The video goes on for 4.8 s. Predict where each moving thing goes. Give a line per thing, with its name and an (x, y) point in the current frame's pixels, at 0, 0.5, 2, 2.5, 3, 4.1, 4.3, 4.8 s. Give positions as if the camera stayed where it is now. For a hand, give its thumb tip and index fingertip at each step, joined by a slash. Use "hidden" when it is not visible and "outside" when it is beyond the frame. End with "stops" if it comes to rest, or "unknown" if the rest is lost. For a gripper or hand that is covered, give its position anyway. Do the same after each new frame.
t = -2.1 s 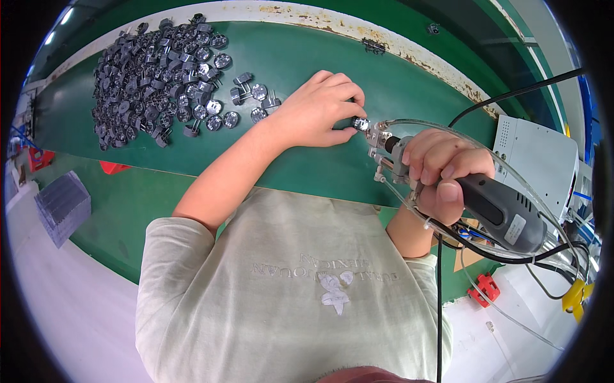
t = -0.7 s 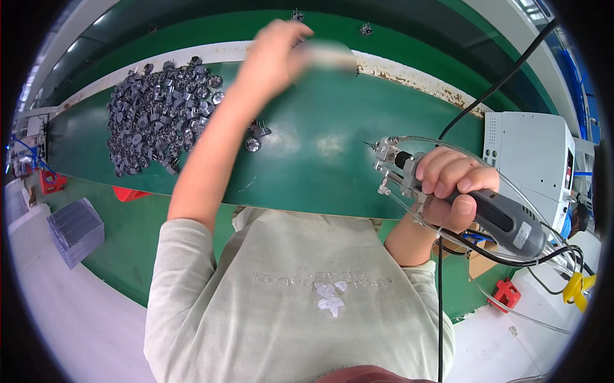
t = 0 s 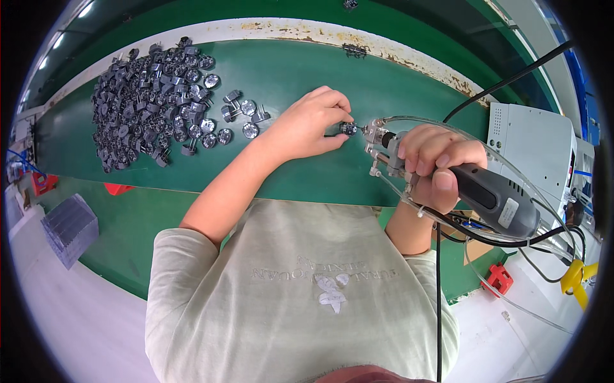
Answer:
gray electric screwdriver: (477, 190) (469, 188) (461, 193) (512, 224) (494, 201) (477, 186) (478, 184) (478, 179)
small round black plug part: (348, 128) (345, 129) (332, 134) (342, 101) hidden hidden hidden hidden
small round black plug part: (350, 4) (350, 4) (350, 4) (350, 4) (350, 4) (347, 127) stops
left hand: (341, 137)/(348, 122) (341, 137)/(349, 122) (341, 135)/(350, 122) (336, 99)/(341, 86) outside (340, 135)/(347, 120) stops
right hand: (440, 181)/(443, 159) (415, 173)/(433, 161) (406, 176)/(418, 165) (476, 224)/(481, 185) (449, 183)/(465, 168) (430, 174)/(442, 159) (437, 174)/(441, 156) (433, 160)/(437, 155)

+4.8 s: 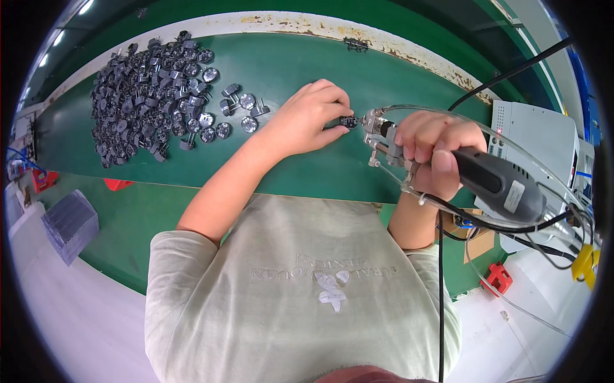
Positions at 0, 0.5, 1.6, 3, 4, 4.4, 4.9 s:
gray electric screwdriver: (482, 175) (491, 208) (471, 183) (509, 201) (502, 207) (485, 190) (477, 186)
small round black plug part: (349, 122) (348, 121) (347, 121) outside outside outside hidden
small round black plug part: (259, 110) (259, 110) (259, 110) (259, 110) (336, 102) (346, 124) (347, 123)
left hand: (340, 130)/(347, 115) (341, 129)/(348, 114) (341, 128)/(350, 114) (312, 41)/(304, 18) (334, 115)/(339, 97) (339, 134)/(345, 116) (339, 133)/(344, 118)
right hand: (435, 155)/(439, 149) (432, 196)/(451, 170) (423, 178)/(426, 155) (479, 200)/(482, 163) (466, 215)/(473, 175) (447, 183)/(448, 161) (435, 175)/(437, 156)

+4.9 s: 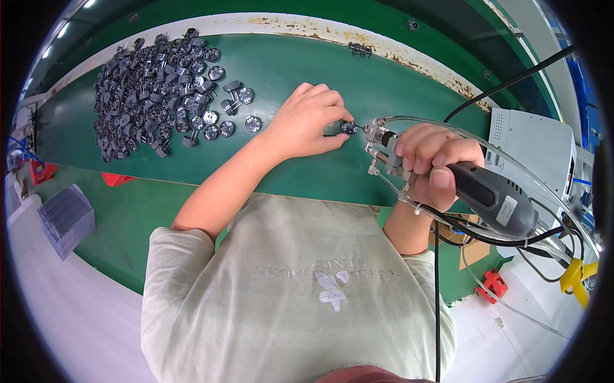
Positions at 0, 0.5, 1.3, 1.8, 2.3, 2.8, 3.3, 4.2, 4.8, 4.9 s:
gray electric screwdriver: (476, 189) (471, 192) (475, 198) (490, 225) (482, 222) (482, 195) (472, 191) (477, 191) (468, 189) (466, 191)
right hand: (436, 177)/(437, 159) (424, 181)/(435, 162) (430, 197)/(441, 169) (451, 237)/(460, 197) (434, 237)/(449, 190) (446, 192)/(451, 167) (429, 179)/(438, 163) (441, 182)/(438, 164) (421, 183)/(430, 161) (413, 180)/(428, 162)

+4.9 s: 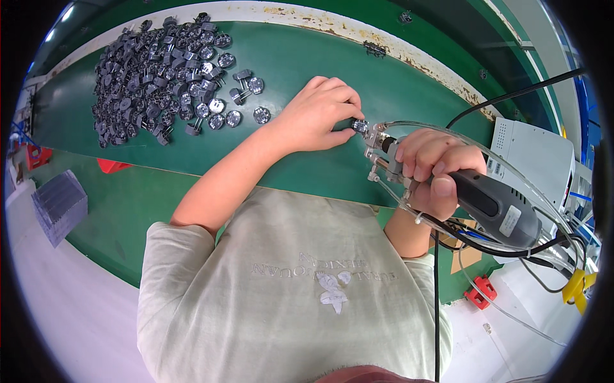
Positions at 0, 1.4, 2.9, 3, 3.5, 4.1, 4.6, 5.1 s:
gray electric screwdriver: (478, 197) (495, 212) (491, 193) (491, 193) (488, 197) (508, 227) (500, 218) (499, 223)
small round black plug part: (406, 16) (406, 16) (369, 124) (368, 125) (367, 124) (368, 124) (271, 79) (271, 79)
left hand: (348, 131)/(358, 119) outside (355, 134)/(362, 119) (356, 134)/(363, 119) (356, 134)/(363, 119) (354, 120)/(356, 115) (338, 88)/(341, 82) (376, 119)/(383, 100)
right hand: (430, 184)/(442, 167) (458, 215)/(474, 183) (458, 180)/(458, 165) (458, 179)/(458, 165) (446, 179)/(459, 167) (478, 228)/(482, 195) (466, 207)/(474, 184) (470, 211)/(479, 190)

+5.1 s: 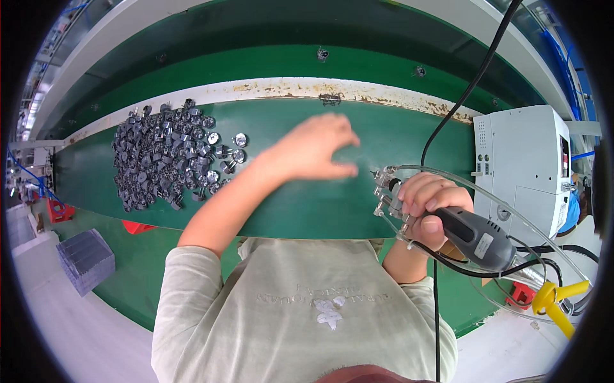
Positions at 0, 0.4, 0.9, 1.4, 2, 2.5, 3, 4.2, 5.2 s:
gray electric screwdriver: (462, 228) (466, 221) (471, 225) (461, 214) (431, 210) (416, 208) (445, 229) (444, 221) (448, 225)
small round black plug part: (322, 55) (322, 55) (327, 91) (320, 167) (318, 171) stops
left hand: (345, 162)/(349, 143) (273, 139)/(275, 123) (329, 100)/(329, 86) (328, 178)/(332, 160) (330, 181)/(331, 167) stops
right hand: (420, 225)/(434, 202) (431, 203)/(438, 195) (429, 211)/(441, 199) (420, 212)/(431, 195) (389, 211)/(401, 191) (364, 196)/(379, 187) (392, 234)/(408, 203) (405, 222)/(412, 202) (407, 232)/(417, 207)

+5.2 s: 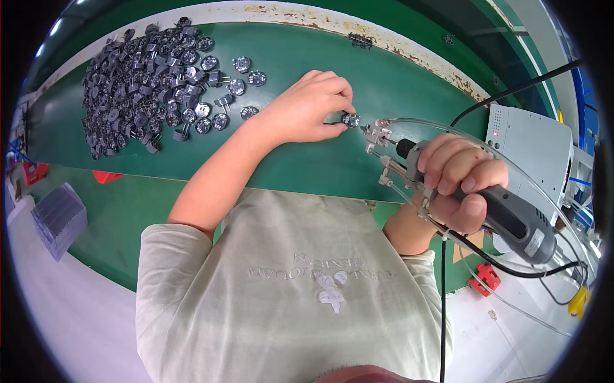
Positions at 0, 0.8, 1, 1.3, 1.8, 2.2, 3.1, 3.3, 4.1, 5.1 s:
gray electric screwdriver: (505, 214) (479, 197) (478, 197) (475, 201) (469, 200) (470, 181) (523, 173) (510, 175) (502, 166) (500, 163)
small round black plug part: (351, 120) (350, 120) (351, 121) (351, 121) (351, 121) (353, 121) (217, 38) hidden hidden hidden
small round black plug part: (448, 39) (448, 39) (448, 39) (448, 39) (448, 39) (448, 39) (448, 39) (448, 39) (372, 108) (350, 96)
left hand: (340, 128)/(349, 114) (339, 128)/(348, 115) (338, 128)/(349, 114) (340, 129)/(350, 115) (340, 129)/(349, 115) (339, 128)/(348, 117) (225, 36)/(226, 30) (314, 8)/outside (339, 107)/(349, 84) (337, 115)/(348, 100)
right hand: (465, 212)/(472, 185) (430, 192)/(443, 171) (429, 192)/(440, 172) (428, 195)/(436, 176) (420, 189)/(428, 173) (405, 172)/(424, 154) (494, 160)/(498, 147) (467, 145)/(489, 151) (437, 148)/(464, 141) (446, 152)/(467, 130)

